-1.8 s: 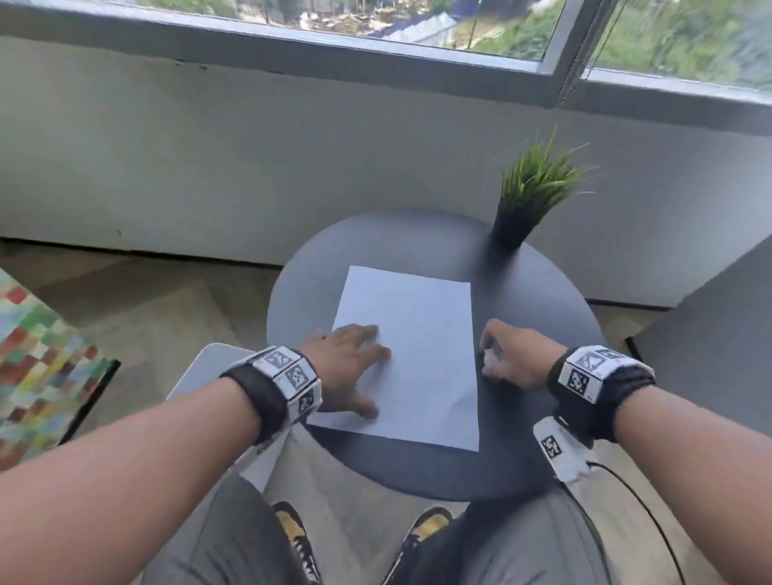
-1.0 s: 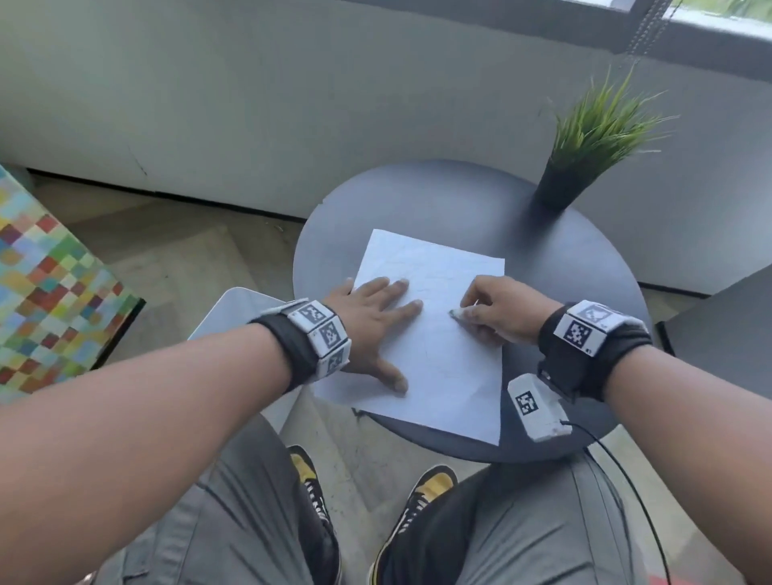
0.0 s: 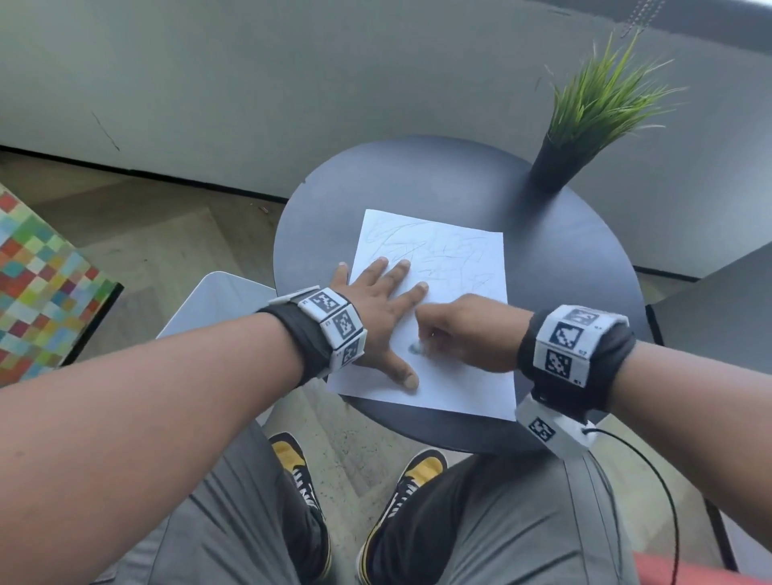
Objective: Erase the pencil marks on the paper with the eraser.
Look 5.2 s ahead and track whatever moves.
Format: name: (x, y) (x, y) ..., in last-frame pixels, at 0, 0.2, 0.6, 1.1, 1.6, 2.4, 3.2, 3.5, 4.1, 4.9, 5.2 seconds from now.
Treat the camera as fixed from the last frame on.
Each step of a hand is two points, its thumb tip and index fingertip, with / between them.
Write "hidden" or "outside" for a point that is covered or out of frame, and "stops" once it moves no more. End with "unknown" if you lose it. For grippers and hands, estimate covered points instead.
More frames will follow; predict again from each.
white sheet of paper with pencil marks: (426, 311) (427, 312) (431, 314) (429, 312) (429, 312) (435, 303) (432, 305) (433, 304) (444, 306) (447, 305) (440, 317)
small white eraser: (417, 347) (426, 315) (439, 312) (456, 309) (419, 351) (434, 366) (427, 318) (423, 324) (443, 321) (469, 317) (487, 324)
left hand: (420, 386)/(424, 280) (421, 387)/(424, 279) (427, 389)/(424, 281) (432, 390)/(436, 288) (436, 390)/(434, 288) (416, 401)/(418, 294) (415, 401)/(419, 295) (413, 397)/(410, 290) (411, 395)/(402, 291) (412, 398)/(403, 290) (422, 380)/(398, 296)
right hand: (420, 342)/(431, 337) (430, 315)/(439, 310) (420, 361)/(430, 352) (454, 305)/(472, 303) (418, 354)/(429, 346) (433, 364)/(437, 359) (427, 316)/(430, 309) (423, 322)/(431, 319) (403, 361)/(400, 353) (468, 315)/(480, 315) (486, 319)/(499, 321)

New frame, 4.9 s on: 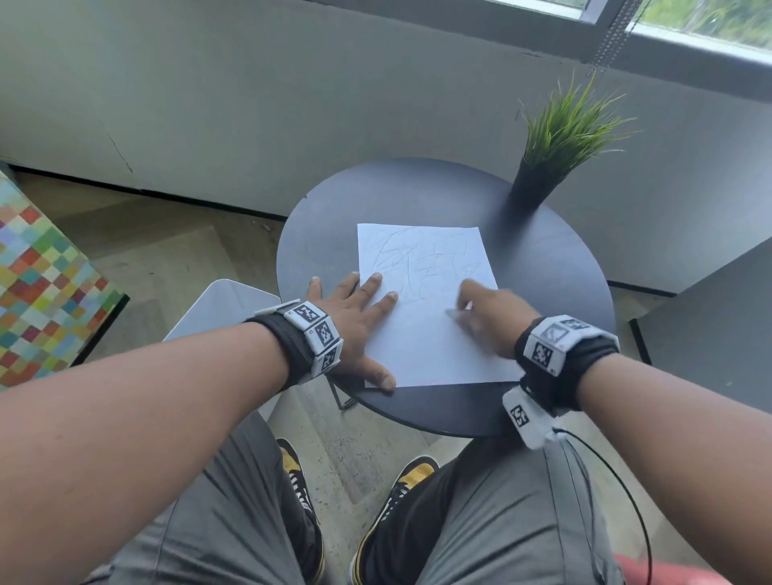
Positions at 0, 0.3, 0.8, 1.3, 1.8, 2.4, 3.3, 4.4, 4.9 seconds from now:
white sheet of paper with pencil marks: (433, 303) (427, 313) (418, 320) (420, 317) (422, 319) (420, 314) stops
small white eraser: (454, 315) (469, 322) (422, 342) (421, 333) (452, 317) (456, 328) (455, 347) hidden hidden
left hand: (401, 384)/(394, 291) (410, 367)/(389, 296) (409, 393)/(419, 297) (401, 388)/(420, 297) (412, 393)/(421, 292) (419, 394)/(431, 296) (419, 396)/(446, 305) (430, 404)/(448, 307) (424, 406)/(448, 308)
right hand: (453, 313)/(463, 313) (468, 316)/(481, 319) (424, 339)/(423, 336) (423, 331)/(424, 324) (450, 317)/(462, 313) (457, 327)/(470, 322) (457, 344)/(462, 336) (458, 361)/(467, 353) (456, 385)/(461, 377)

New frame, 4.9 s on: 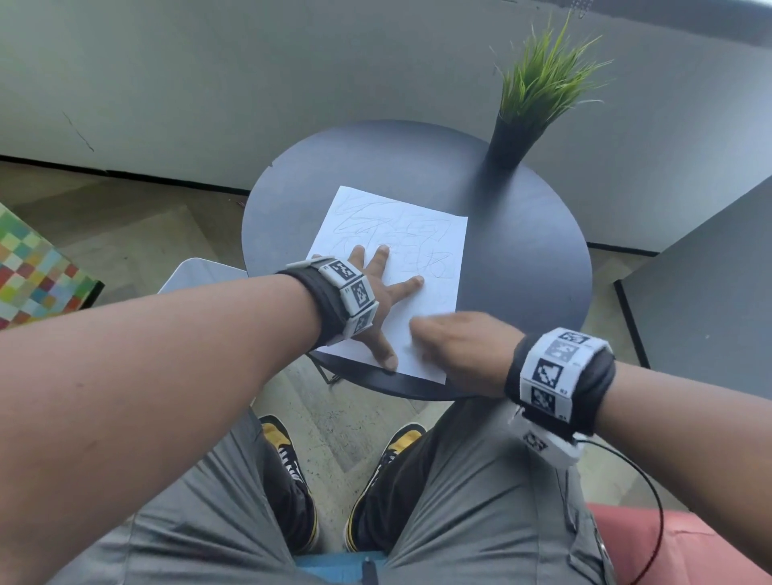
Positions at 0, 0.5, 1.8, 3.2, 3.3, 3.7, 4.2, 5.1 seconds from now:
white sheet of paper with pencil marks: (388, 280) (387, 281) (406, 295) (428, 306) stops
small white eraser: hidden (432, 325) (477, 287) (375, 294) (380, 294) (402, 293) (378, 334) (409, 311)
left hand: (398, 372)/(421, 273) (415, 373)/(419, 273) (360, 348)/(355, 262) (378, 369)/(372, 264) (379, 370)/(373, 264) (379, 373)/(388, 272) (377, 375)/(388, 273) (378, 376)/(403, 278)
right hand: (429, 349)/(433, 341) (434, 326)/(447, 323) (472, 281)/(491, 283) (385, 292)/(384, 285) (380, 316)/(371, 309) (400, 289)/(413, 287) (382, 331)/(383, 327) (409, 308)/(421, 304)

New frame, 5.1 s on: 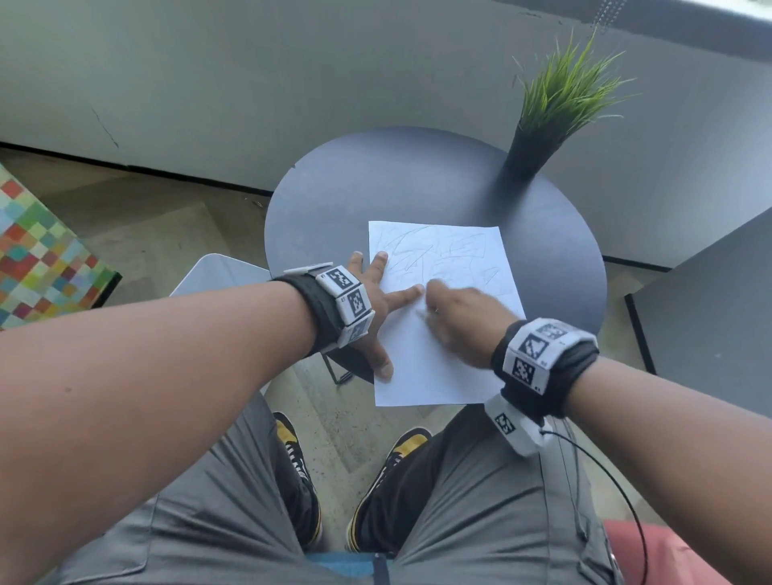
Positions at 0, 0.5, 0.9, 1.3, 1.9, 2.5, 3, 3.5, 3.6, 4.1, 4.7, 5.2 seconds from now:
white sheet of paper with pencil marks: (446, 311) (446, 311) (448, 315) (442, 315) (441, 314) (439, 317) (420, 324) (420, 319) (420, 318) (417, 317) (412, 310) (412, 308)
small white eraser: (426, 314) (423, 342) (475, 297) (455, 291) (452, 287) (434, 320) (459, 308) (423, 317) (413, 343) (452, 310) (440, 337) (439, 314)
left hand: (394, 376)/(421, 281) (394, 378)/(423, 280) (412, 356)/(420, 290) (423, 360)/(426, 272) (422, 364)/(430, 269) (408, 367)/(431, 274) (426, 368)/(429, 280) (420, 379)/(428, 275) (419, 379)/(429, 275) (411, 376)/(428, 272) (429, 379)/(442, 286) (413, 376)/(438, 278)
right hand: (427, 311)/(438, 307) (428, 338)/(436, 334) (480, 302)/(487, 295) (453, 289)/(464, 289) (453, 283)/(466, 286) (430, 314)/(445, 314) (457, 301)/(468, 300) (423, 319)/(429, 315) (416, 337)/(422, 335) (452, 311)/(465, 310) (440, 333)/(452, 330) (440, 310)/(451, 307)

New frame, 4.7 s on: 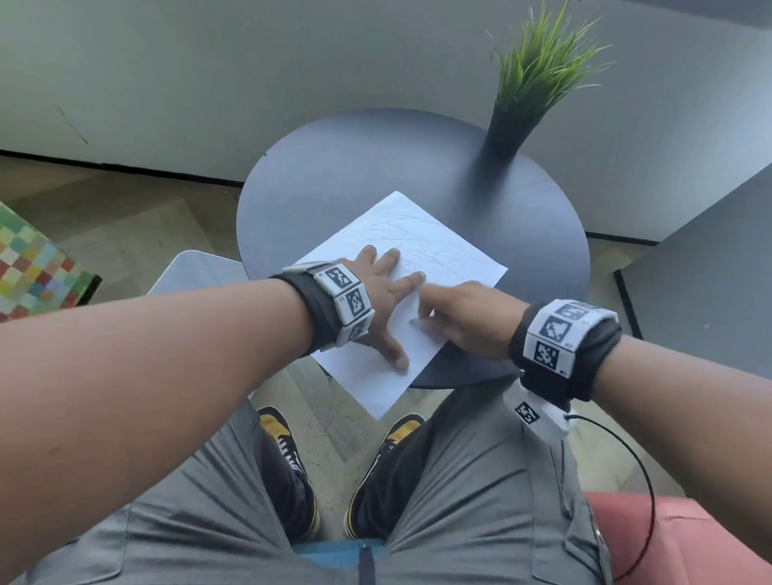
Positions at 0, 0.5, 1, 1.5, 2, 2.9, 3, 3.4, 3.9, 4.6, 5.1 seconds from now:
small white eraser: (420, 323) (418, 300) (396, 324) (446, 296) (425, 344) (445, 288) (439, 286) (439, 280) (413, 296) (437, 276) (425, 312)
left hand: (410, 367)/(421, 271) (393, 364)/(416, 264) (393, 367)/(414, 265) (402, 370)/(431, 273) (406, 373)/(439, 276) (410, 364)/(429, 288) (416, 338)/(417, 283) (395, 357)/(411, 260) (386, 360)/(410, 261) (384, 362)/(413, 261) (388, 363)/(430, 272)
right hand: (419, 320)/(431, 316) (419, 296)/(430, 293) (399, 320)/(406, 314) (446, 296)/(460, 296) (426, 342)/(441, 340) (443, 285)/(457, 284) (437, 283)/(449, 281) (436, 279)/(449, 278) (410, 290)/(413, 286) (439, 274)/(448, 273) (431, 308)/(437, 305)

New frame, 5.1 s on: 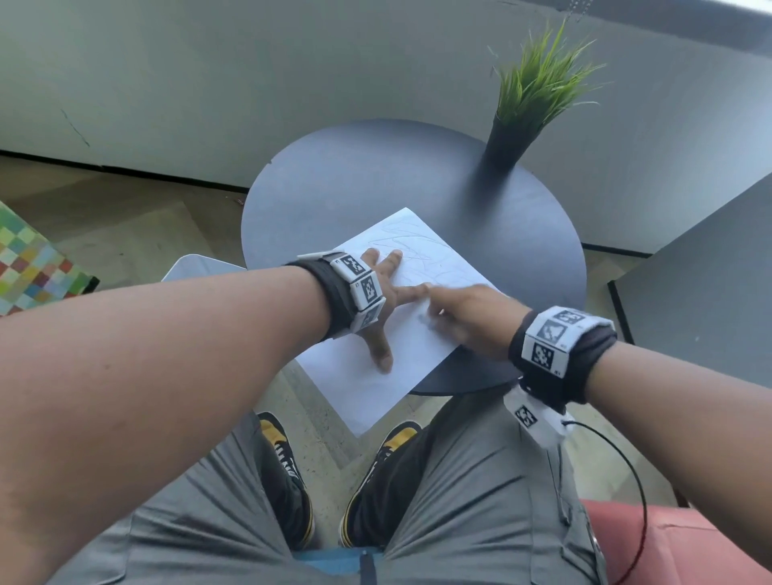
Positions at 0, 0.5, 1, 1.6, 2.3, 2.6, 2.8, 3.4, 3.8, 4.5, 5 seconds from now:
white sheet of paper with pencil marks: (387, 315) (387, 315) (389, 316) (414, 333) (430, 335) stops
small white eraser: (427, 320) (423, 332) (467, 303) (440, 304) (360, 314) (356, 292) (364, 280) (351, 302) (378, 275) (375, 284) (377, 296)
left hand: (390, 370)/(431, 280) (390, 373)/(435, 284) (403, 372)/(434, 282) (354, 327)/(349, 251) (373, 351)/(363, 255) (373, 351)/(365, 255) (371, 351)/(362, 254) (371, 353)/(364, 256) (371, 352)/(365, 257) (372, 356)/(368, 257) (372, 357)/(382, 262)
right hand: (433, 316)/(438, 313) (426, 332)/(438, 333) (464, 298)/(475, 301) (438, 301)/(451, 298) (361, 310)/(367, 308) (351, 285)/(371, 279) (361, 276)/(371, 271) (361, 295)/(359, 289) (379, 269)/(389, 265) (377, 286)/(388, 277) (378, 292)/(387, 287)

